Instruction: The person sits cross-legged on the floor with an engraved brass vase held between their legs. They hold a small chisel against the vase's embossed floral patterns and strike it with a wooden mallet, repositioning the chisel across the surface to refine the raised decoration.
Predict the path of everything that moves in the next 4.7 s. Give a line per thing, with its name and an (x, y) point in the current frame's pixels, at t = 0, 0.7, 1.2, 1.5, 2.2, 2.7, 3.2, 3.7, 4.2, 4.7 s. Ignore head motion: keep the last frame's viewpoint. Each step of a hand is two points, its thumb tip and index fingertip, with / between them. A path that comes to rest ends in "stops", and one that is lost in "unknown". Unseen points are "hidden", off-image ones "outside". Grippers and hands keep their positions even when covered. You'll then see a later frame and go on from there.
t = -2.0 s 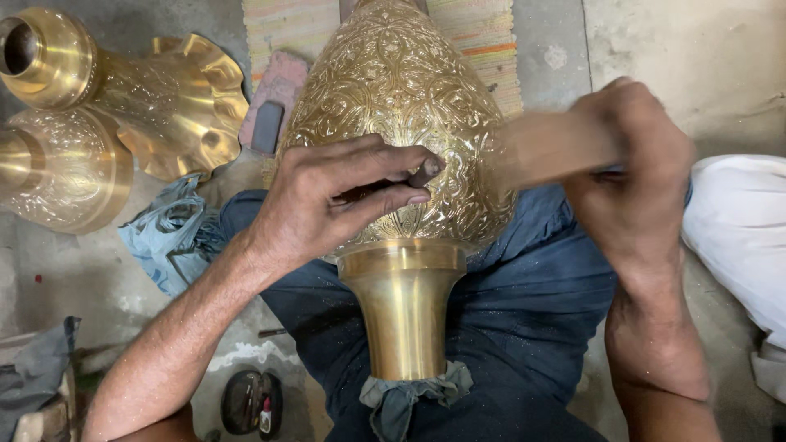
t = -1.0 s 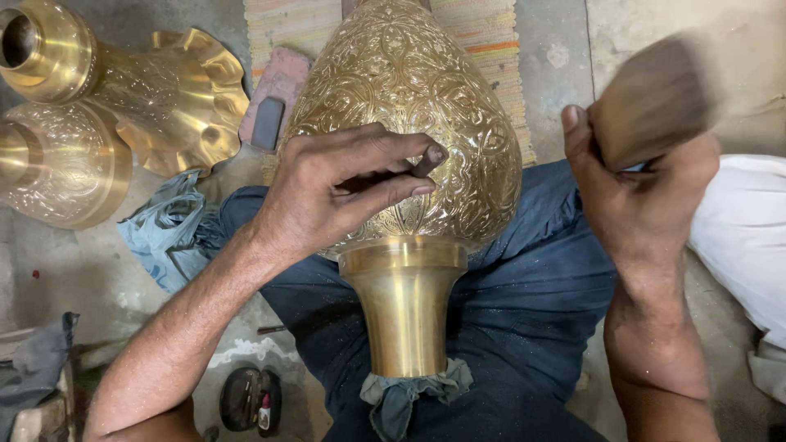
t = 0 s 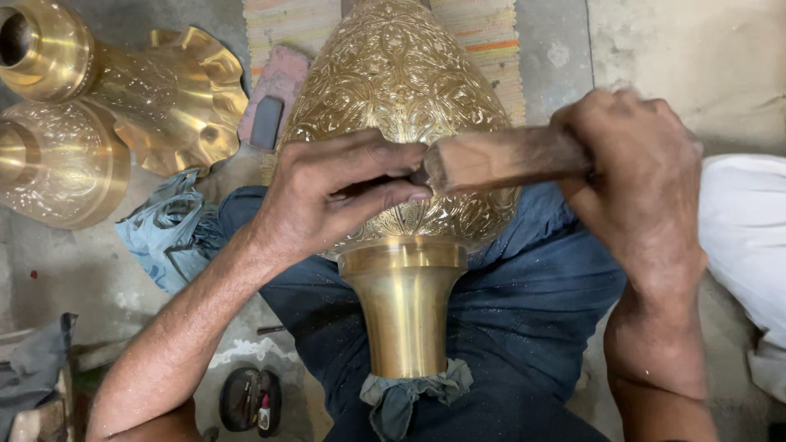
wooden mallet: (522, 157) (683, 76) (633, 83) (675, 84) (521, 146) (524, 155) (535, 151) (528, 145) (520, 149) (527, 148)
small metal chisel: (420, 174) (430, 162) (428, 168) (427, 156) (423, 166) (424, 172) (431, 162) (429, 163) (427, 166) (433, 161)
right hand: (561, 160)/(569, 134) (553, 137)/(574, 125) (542, 144)/(564, 125) (581, 126)/(603, 115) (554, 155)/(564, 131) (570, 168)/(576, 142) (558, 155)/(574, 138) (561, 159)/(577, 132) (556, 159)/(564, 131) (550, 150)/(581, 131)

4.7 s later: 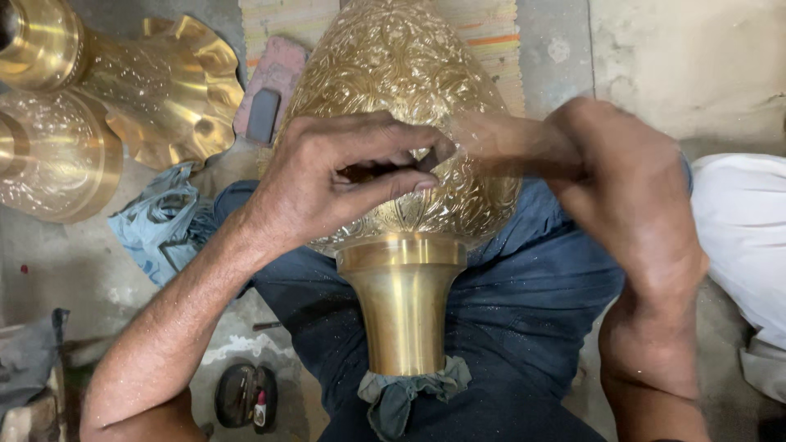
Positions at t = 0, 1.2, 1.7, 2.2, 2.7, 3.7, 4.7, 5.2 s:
wooden mallet: (528, 145) (567, 154) (592, 141) (637, 117) (514, 191) (536, 156) (536, 214) (559, 217)
small metal chisel: (434, 157) (440, 154) (443, 156) (447, 163) (426, 188) (369, 203) (415, 216) (417, 215)
left hand: (419, 184)/(430, 140) (422, 184)/(437, 136) (424, 184)/(442, 135) (420, 191)/(443, 148) (421, 206)/(445, 169) (371, 212)/(344, 189) (409, 222)/(402, 203) (417, 219)/(404, 206)
right hand: (551, 147)/(583, 128) (563, 132)/(583, 126) (570, 142)/(576, 143) (545, 165)/(566, 152) (541, 188)/(553, 153) (536, 185)/(559, 161) (599, 198)/(574, 162) (607, 196)/(591, 175)

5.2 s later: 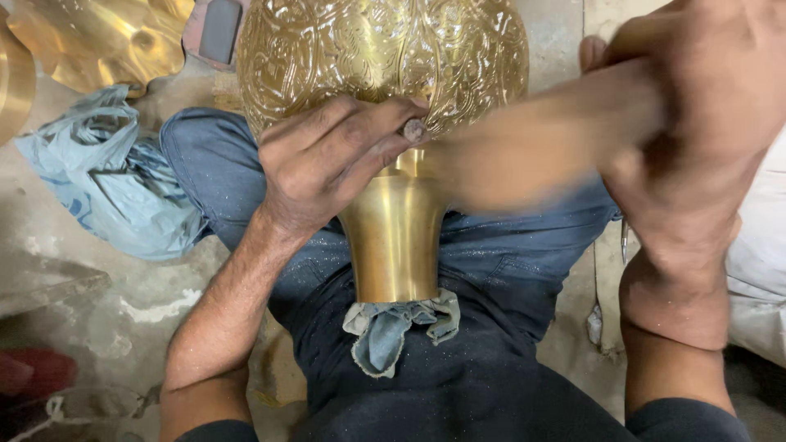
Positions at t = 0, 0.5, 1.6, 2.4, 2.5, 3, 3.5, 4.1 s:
wooden mallet: (565, 135) (664, 146) (535, 109) (542, 113) (634, 64) (625, 70) (576, 82) (531, 97)
left hand: (410, 138)/(400, 114) (412, 135)/(402, 111) (414, 137)/(409, 107) (407, 141)/(406, 104) (411, 145)/(413, 111) (409, 144)/(408, 109) (409, 144)/(405, 108) (397, 134)/(385, 107)
right hand: (616, 111)/(609, 80) (605, 106)/(601, 75) (596, 94)/(613, 60) (593, 94)/(597, 62) (589, 96)/(587, 57) (564, 93)/(600, 68) (574, 81)/(611, 46) (602, 92)/(617, 62)

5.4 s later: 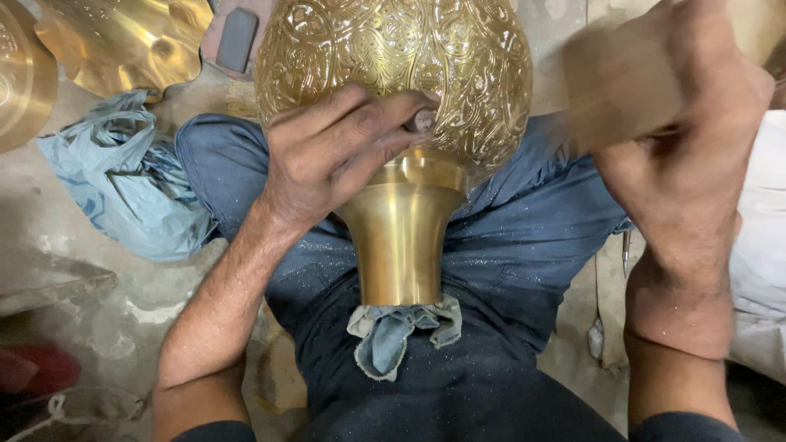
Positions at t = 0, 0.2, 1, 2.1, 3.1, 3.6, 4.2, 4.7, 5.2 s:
wooden mallet: (624, 86) (579, 95) (598, 77) (531, 102) (583, 87) (523, 116) (519, 80) (679, 9) (547, 31)
small metal chisel: (421, 122) (424, 125) (423, 118) hidden (425, 115) (412, 99) (396, 78) (407, 88) (408, 84)
left hand: (415, 140)/(408, 105) (411, 145)/(405, 108) (416, 141)/(410, 103) (415, 134)/(411, 96) (415, 133)/(418, 95) (404, 128)/(416, 96) (404, 99)/(395, 57) (410, 106)/(398, 67) (413, 108)/(400, 63)
right hand: (605, 107)/(600, 74) (607, 108)/(603, 67) (609, 102)/(614, 77) (579, 90)/(611, 51) (560, 87)/(616, 30) (578, 106)/(588, 93) (551, 120)/(564, 74) (571, 62)/(605, 34) (621, 75)/(618, 54)

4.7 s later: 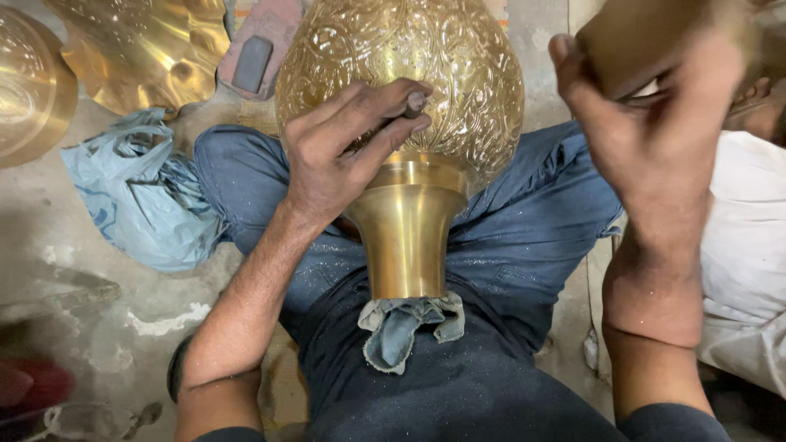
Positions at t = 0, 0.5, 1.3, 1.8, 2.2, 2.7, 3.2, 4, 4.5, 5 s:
wooden mallet: (645, 39) (536, 58) (668, 57) (642, 52) (527, 95) (531, 88) (533, 88) (540, 98) (535, 102) (535, 87)
small metal chisel: (414, 104) (415, 100) (419, 103) (420, 102) (417, 105) (425, 99) (428, 99) (428, 101) (429, 101) (396, 89)
left hand: (416, 121)/(407, 85) (419, 122)/(409, 82) (417, 126)/(410, 85) (418, 124)/(416, 83) (416, 124)/(415, 79) (419, 124)/(419, 76) (421, 123)/(419, 81) (417, 128)/(419, 81) (418, 125)/(419, 84) (400, 108)/(402, 82)
right hand: (557, 83)/(585, 59) (601, 95)/(597, 76) (556, 113)/(582, 86) (554, 106)/(591, 59) (566, 97)/(584, 67) (571, 102)/(596, 79) (563, 112)/(592, 80) (565, 105)/(576, 88) (558, 125)/(579, 79) (567, 121)/(581, 84)

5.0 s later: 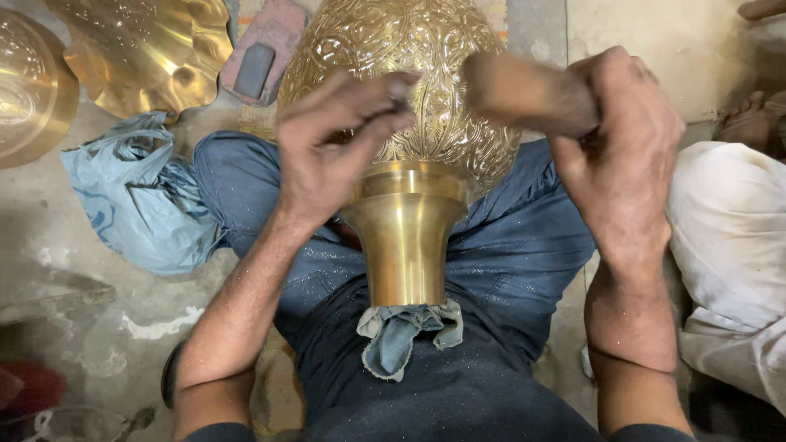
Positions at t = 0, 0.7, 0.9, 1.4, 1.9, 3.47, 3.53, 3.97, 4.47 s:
wooden mallet: (534, 96) (520, 55) (601, 53) (607, 53) (515, 63) hidden hidden (422, 8) outside
small metal chisel: (398, 96) (406, 97) (409, 99) (415, 94) (382, 97) (369, 101) stops
left hand: (402, 115)/(404, 89) (413, 117)/(408, 77) (411, 122)/(403, 82) (413, 121)/(407, 75) (392, 104)/(385, 78) (394, 108)/(365, 95) (395, 107)/(366, 97) (393, 110)/(356, 90) (398, 109)/(365, 88)
right hand: (566, 130)/(581, 94) (570, 98)/(580, 61) (562, 100)/(586, 41) (559, 105)/(573, 66) (547, 106)/(567, 77) unknown

